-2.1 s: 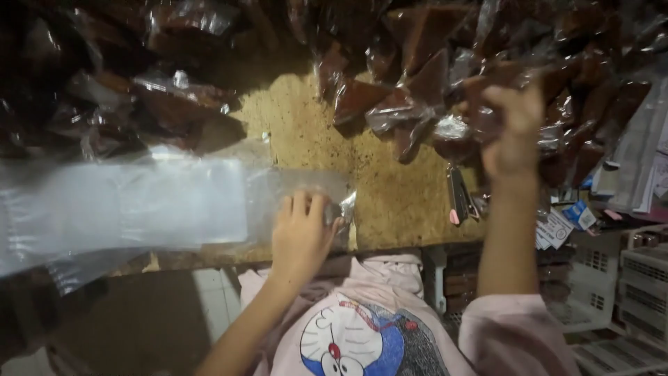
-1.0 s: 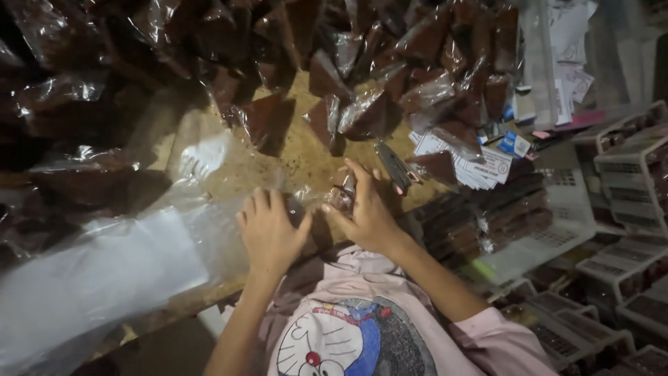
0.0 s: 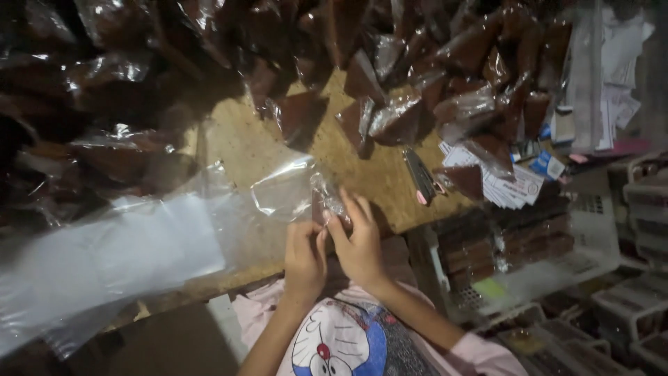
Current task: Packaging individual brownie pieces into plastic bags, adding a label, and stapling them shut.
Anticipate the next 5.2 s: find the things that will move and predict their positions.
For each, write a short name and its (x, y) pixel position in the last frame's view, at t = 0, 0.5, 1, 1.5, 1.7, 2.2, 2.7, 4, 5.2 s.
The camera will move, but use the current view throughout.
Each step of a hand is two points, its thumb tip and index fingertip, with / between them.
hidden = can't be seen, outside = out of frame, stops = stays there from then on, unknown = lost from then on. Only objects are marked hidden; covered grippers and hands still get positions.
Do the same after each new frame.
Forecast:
clear plastic bag: (294, 193) (278, 197) (277, 207) (272, 205) (277, 206) (248, 193) (234, 181) (232, 179) (236, 188)
wrapped brownie wedges: (326, 201) (305, 202) (306, 212) (297, 208) (288, 201) hidden hidden (151, 191) (27, 194)
wrapped brownie triangle: (297, 115) (297, 115) (304, 110) (362, 204) (343, 215) (307, 219) hidden hidden hidden
wrapped brownie triangle: (356, 123) (356, 123) (359, 158) (373, 195) (353, 208) (320, 214) hidden hidden hidden
left hand: (320, 230)/(320, 228) (332, 232)/(322, 223) (293, 133)/(287, 106) (316, 210)/(308, 179) (342, 231)/(320, 194) (302, 228)/(278, 189) (272, 175)/(261, 150) (280, 227)/(278, 220) (207, 29)/(220, 21)
right hand: (329, 215)/(339, 189) (342, 191)/(347, 212) (346, 175)/(362, 135) (370, 222)/(363, 196) (337, 235)/(350, 194) (328, 225)/(315, 206) (287, 211)/(292, 183) (315, 241)/(285, 217) (329, 56)/(336, 33)

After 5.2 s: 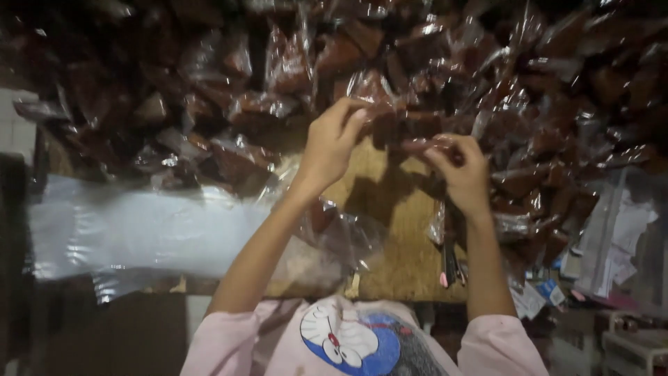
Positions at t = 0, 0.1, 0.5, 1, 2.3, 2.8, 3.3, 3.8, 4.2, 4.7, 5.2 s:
clear plastic bag: (326, 219) (326, 219) (319, 218) (323, 220) (321, 217) (337, 217) (335, 223) (329, 225) (329, 229) (313, 217) (303, 208)
white printed paper label: hidden hidden hidden hidden hidden hidden hidden (538, 302) (417, 271) (339, 228) (324, 223)
wrapped brownie wedges: (315, 211) (315, 211) (293, 214) (294, 216) (294, 219) (301, 209) (309, 216) (308, 220) (298, 222) (281, 202) (270, 176)
wrapped brownie triangle: (378, 113) (382, 175) (388, 237) (381, 252) (352, 235) hidden hidden hidden hidden hidden hidden
wrapped brownie triangle: (428, 149) (419, 163) (398, 231) (390, 247) (365, 238) hidden hidden hidden hidden hidden hidden
left hand: (363, 111)/(369, 105) (364, 158)/(369, 163) (359, 262)/(359, 225) (377, 281)/(373, 242) (361, 268)/(370, 247) (362, 230)/(352, 201) (362, 237)/(354, 207) (360, 238)/(348, 205) (345, 232)/(339, 202) (327, 217)/(318, 192) (324, 215)/(304, 180)
right hand: (427, 153)/(437, 138) (440, 159)/(439, 149) (392, 252)/(401, 226) (369, 258)/(388, 228) (379, 249)/(390, 219) (392, 244)/(393, 234) (531, 297)/(548, 306) (548, 312)/(552, 314) (435, 277)/(436, 269) (342, 238)/(356, 234) (321, 234)/(335, 231)

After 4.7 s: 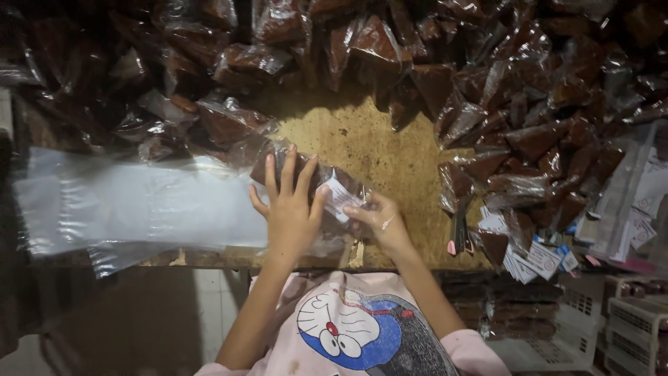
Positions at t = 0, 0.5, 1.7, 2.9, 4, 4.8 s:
clear plastic bag: (311, 188) (300, 178) (303, 189) (314, 196) (413, 282) (412, 303)
white printed paper label: (339, 198) (323, 193) (302, 196) (319, 210) hidden hidden
wrapped brownie wedges: (271, 167) (261, 157) hidden (275, 173) hidden hidden
wrapped brownie triangle: (374, 40) (374, 40) (366, 35) (375, 234) hidden hidden
left hand: (326, 187)/(316, 160) (323, 186)/(300, 148) (303, 50)/outside (357, 256)/(355, 256) (400, 328)/(418, 280) (397, 342)/(394, 302)
right hand: (343, 209)/(357, 205) (321, 205)/(335, 202) (353, 41)/(382, 14) (383, 229)/(378, 224) (481, 321)/(465, 299) (452, 283)/(447, 316)

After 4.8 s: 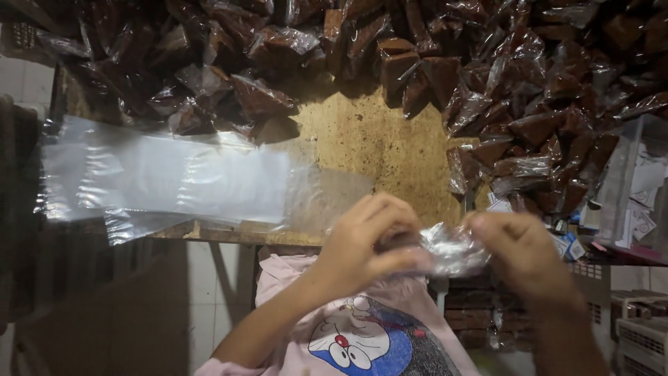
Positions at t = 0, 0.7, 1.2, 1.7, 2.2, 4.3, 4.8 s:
clear plastic bag: (433, 249) (408, 230) (406, 228) (400, 226) (382, 217) hidden hidden
clear plastic bag: (308, 198) (308, 198) (308, 198) (308, 198) (308, 198) (308, 198) (293, 199)
metal stapler with pink tip: hidden hidden hidden hidden (466, 200) (415, 170) (415, 170)
left hand: (426, 260)/(420, 231) (442, 245)/(432, 237) (440, 245)/(433, 231) (457, 249)/(449, 227) (425, 235)/(419, 233) (366, 215)/(353, 180) (356, 216)/(342, 193)
right hand: (473, 220)/(469, 256) (461, 238)/(480, 220) (430, 257)/(426, 231) (445, 211)/(425, 222) (482, 184)/(468, 178) unknown

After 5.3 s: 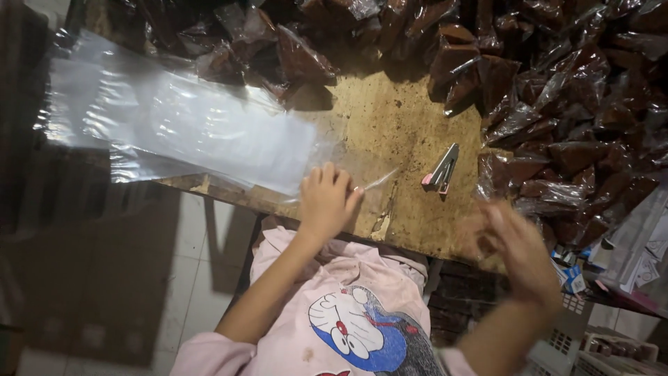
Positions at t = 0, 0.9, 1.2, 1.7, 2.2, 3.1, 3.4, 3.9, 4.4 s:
clear plastic bag: (318, 172) (315, 168) (313, 161) (314, 159) (302, 158) (317, 170) stops
wrapped brownie triangle: hidden (277, 60) (277, 60) (327, 61) (435, 111) (415, 172) (409, 190) (446, 184) (438, 176)
wrapped brownie triangle: hidden (369, 147) (369, 147) (369, 147) (369, 147) (372, 174) (371, 178) (378, 178) (396, 197)
left hand: (362, 189)/(349, 189) (360, 187)/(341, 182) (361, 187)/(341, 182) (359, 191)/(344, 185) (333, 171)/(324, 178) (362, 204)/(356, 198) (360, 207)/(348, 204) (374, 193)/(384, 175) (402, 158)/(408, 157)
right hand: (493, 209)/(469, 205) (341, 46)/(351, 39) (494, 45)/(522, 24) (306, 79)/(303, 66) (425, 125)/(422, 107) (359, 198)/(377, 163) (385, 198)/(397, 190) (429, 183)/(458, 173) (433, 184)/(466, 155)

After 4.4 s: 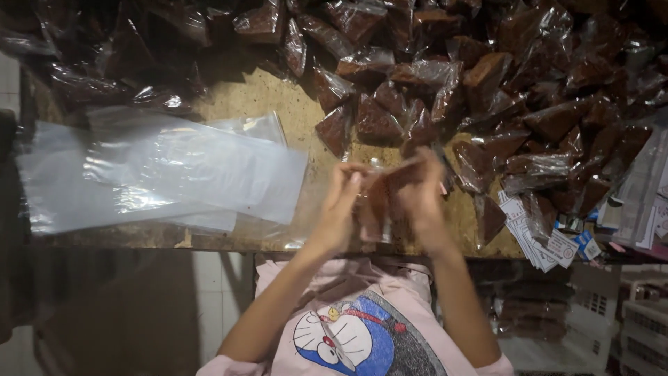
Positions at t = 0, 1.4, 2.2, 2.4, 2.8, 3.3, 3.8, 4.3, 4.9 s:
clear plastic bag: (292, 198) (320, 183) (323, 188) (323, 188) (314, 179) (300, 162) (308, 156) (306, 157) (310, 160)
wrapped brownie triangle: (402, 180) (350, 214) (337, 201) (337, 201) (328, 187) (317, 170) (306, 152) (304, 146) (304, 155)
wrapped brownie triangle: (374, 204) (343, 214) hidden hidden hidden hidden hidden hidden hidden
wrapped brownie triangle: (334, 131) (334, 131) (339, 121) (358, 134) (394, 181) (354, 222) hidden hidden hidden
wrapped brownie triangle: (376, 122) (376, 122) (370, 118) (382, 136) (400, 170) (361, 217) hidden hidden hidden
wrapped brownie triangle: hidden hidden hidden hidden (422, 132) (422, 132) (422, 132) (409, 163) (370, 151)
left hand: (353, 177)/(365, 171) (324, 226)/(326, 221) (338, 146)/(319, 115) (335, 153)/(338, 125) (367, 211)/(340, 163) (363, 250)/(358, 196) (313, 190)/(321, 185) (317, 201)/(330, 155) (328, 207)/(331, 158)
right hand: (395, 192)/(426, 152) (347, 228)/(342, 209) (374, 150)/(357, 121) (391, 136)/(382, 118) (386, 199)/(404, 168) (361, 249)/(357, 204) (352, 215)/(350, 203) (419, 163)/(398, 143) (344, 161)/(364, 151)

